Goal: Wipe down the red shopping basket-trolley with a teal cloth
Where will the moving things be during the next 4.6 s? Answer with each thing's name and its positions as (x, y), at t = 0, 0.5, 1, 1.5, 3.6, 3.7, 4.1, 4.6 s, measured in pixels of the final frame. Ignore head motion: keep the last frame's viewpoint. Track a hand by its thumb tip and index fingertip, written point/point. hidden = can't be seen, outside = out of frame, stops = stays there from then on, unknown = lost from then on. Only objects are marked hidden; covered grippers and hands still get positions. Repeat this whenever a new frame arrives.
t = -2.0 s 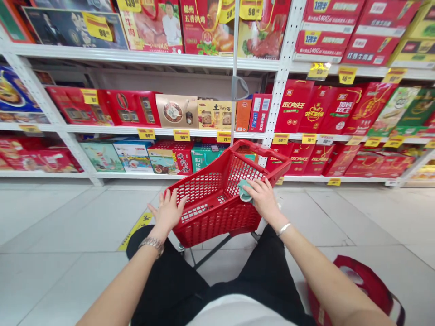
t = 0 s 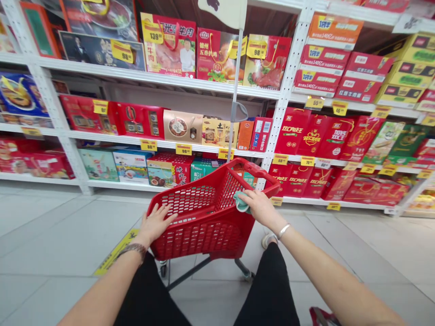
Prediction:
red shopping trolley: (209, 210) (206, 202) (198, 196) (194, 189) (199, 174) (201, 175) (208, 178) (210, 177)
teal cloth: (241, 201) (262, 186) (242, 194) (209, 205) (204, 196) (199, 198) (225, 188) (218, 182)
left hand: (174, 215)/(170, 205) (171, 203)/(170, 197) (160, 191)/(153, 188) (204, 185)/(199, 181) unknown
right hand: (251, 203)/(237, 197) (269, 187)/(257, 180) (253, 196)/(237, 189) (222, 211)/(203, 206) (211, 200)/(197, 193) (207, 205)/(194, 192) (237, 191)/(224, 183) (227, 190)/(214, 178)

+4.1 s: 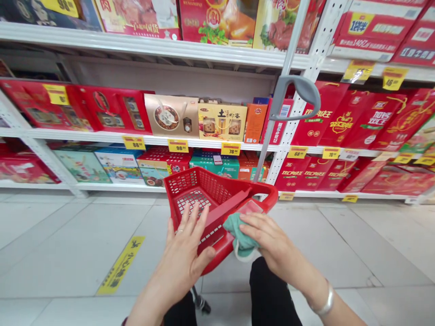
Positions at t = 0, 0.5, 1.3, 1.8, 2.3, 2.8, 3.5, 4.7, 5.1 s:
red shopping trolley: (212, 213) (216, 211) (207, 211) (207, 198) (200, 209) (196, 206) (185, 212) (184, 217) (187, 213)
teal cloth: (241, 234) (229, 231) (251, 230) (222, 258) (239, 211) (210, 211) (228, 205) (219, 216) (228, 218)
left hand: (211, 245)/(206, 209) (178, 235)/(185, 209) (135, 210)/(138, 198) (205, 228)/(205, 199) (181, 236)/(184, 208) (174, 236)/(158, 204) (162, 246)/(163, 219) (180, 218)/(168, 200) (176, 212)/(163, 195)
right hand: (259, 237)/(239, 228) (245, 242)/(224, 226) (265, 237)/(245, 226) (236, 267)/(208, 259) (249, 218)/(236, 200) (218, 217)/(202, 210) (230, 209)/(219, 203) (227, 220)/(216, 210) (238, 223)/(225, 212)

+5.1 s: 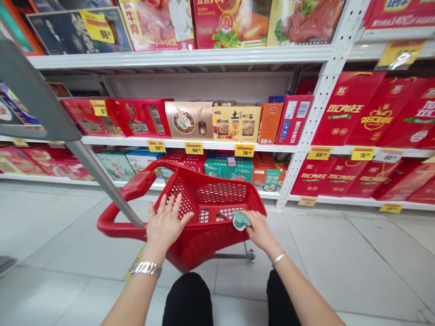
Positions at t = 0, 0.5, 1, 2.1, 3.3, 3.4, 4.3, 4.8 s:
red shopping trolley: (200, 213) (211, 210) (210, 212) (196, 206) (195, 213) (194, 215) (208, 215) (228, 210)
teal cloth: (241, 220) (189, 227) (253, 251) (231, 246) (236, 257) (246, 242) (252, 260) (224, 292)
left hand: (190, 211)/(179, 195) (182, 203)/(177, 190) (185, 203)/(178, 190) (176, 198)/(174, 183) (216, 237)/(211, 218) (218, 237)/(211, 218) (217, 245)/(211, 219) (218, 246)/(212, 225)
right hand: (250, 227)/(238, 214) (202, 232)/(191, 214) (269, 262)/(250, 244) (244, 259)/(231, 239) (250, 263)/(228, 253) (259, 251)/(239, 238) (263, 270)/(243, 257) (243, 301)/(217, 282)

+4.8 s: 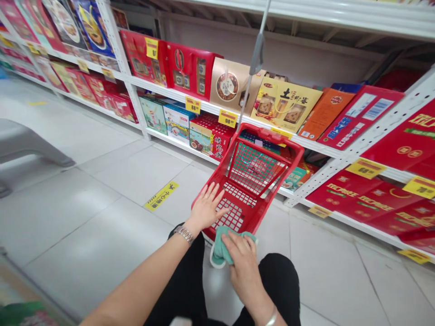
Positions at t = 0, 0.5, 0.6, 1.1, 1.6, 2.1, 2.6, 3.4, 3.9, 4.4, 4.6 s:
red shopping trolley: (246, 186) (255, 197) (257, 198) (260, 195) (250, 193) (245, 190) (241, 186) (237, 182) (229, 180) (224, 181) (220, 178)
teal cloth: (224, 246) (272, 221) (285, 213) (270, 222) (288, 211) (336, 192) (259, 206) (307, 195) (246, 216) (304, 200) (278, 208)
left hand: (226, 211)/(226, 193) (225, 202)/(226, 185) (225, 199)/(226, 184) (239, 223)/(237, 200) (225, 218)/(225, 196) (219, 209)/(221, 191) (213, 203)/(216, 187) (194, 173)/(196, 166) (244, 183)/(248, 171) (245, 188)/(247, 174) (243, 191)/(244, 175)
right hand: (237, 259)/(221, 237) (287, 233)/(271, 213) (298, 223)/(284, 205) (280, 234)/(270, 215) (304, 220)/(287, 204) (347, 198)/(335, 182) (267, 213)/(252, 200) (319, 202)/(301, 189) (264, 227)/(240, 207) (322, 211)/(299, 189) (302, 217)/(278, 197)

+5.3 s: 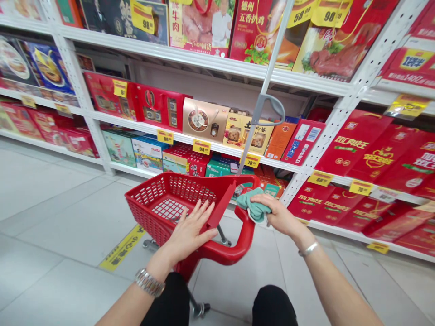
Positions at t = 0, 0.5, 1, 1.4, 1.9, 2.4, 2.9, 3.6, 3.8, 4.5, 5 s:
red shopping trolley: (187, 216) (197, 224) (200, 220) (206, 216) (223, 209) (240, 214) (243, 218) (227, 219) (226, 218) (223, 217) (219, 217)
teal cloth: (254, 205) (260, 237) (259, 195) (267, 218) (237, 254) (261, 264) (231, 239) (274, 245) (283, 242) (226, 241) (260, 244)
left hand: (217, 230)/(215, 206) (210, 255)/(214, 221) (206, 246)/(207, 212) (180, 192)/(181, 183) (195, 194)/(201, 176) (216, 197)/(220, 182) (224, 236)/(211, 197) (185, 218)/(179, 184) (189, 217)/(180, 183) (179, 210)/(172, 178) (211, 227)/(212, 210)
right hand: (267, 213)/(247, 202) (274, 240)/(252, 232) (272, 198)/(256, 194) (279, 224)/(258, 213) (252, 271)/(227, 246) (280, 272)/(262, 256) (228, 252)/(217, 224) (283, 259)/(269, 234) (290, 250)/(280, 230) (234, 244)/(223, 227) (265, 249)/(256, 233)

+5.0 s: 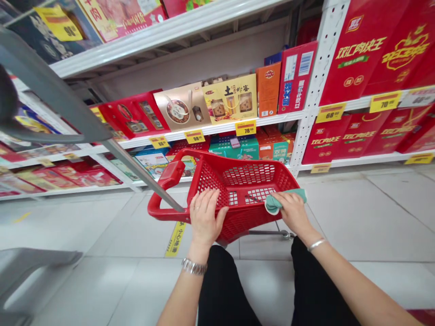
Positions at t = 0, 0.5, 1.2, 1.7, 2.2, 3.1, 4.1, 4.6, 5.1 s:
red shopping trolley: (228, 195) (224, 194) (207, 201) (204, 203) (207, 201) (210, 196) (201, 194) (196, 200) (201, 201)
teal cloth: (276, 203) (236, 214) (273, 208) (238, 214) (220, 216) (256, 223) (237, 234) (253, 207) (257, 216)
left hand: (221, 206)/(218, 192) (212, 192)/(197, 178) (193, 197)/(180, 184) (194, 203)/(181, 189) (196, 203)/(183, 189) (196, 193)/(187, 183) (223, 210)/(213, 196) (223, 216)/(214, 200) (224, 221)/(217, 203)
right hand: (282, 206)/(270, 195) (245, 213)/(230, 203) (285, 219)/(269, 206) (252, 212)/(238, 200) (221, 220)/(221, 207) (267, 225)/(253, 217) (251, 235)/(232, 229) (263, 208)/(248, 208) (264, 218)/(251, 217)

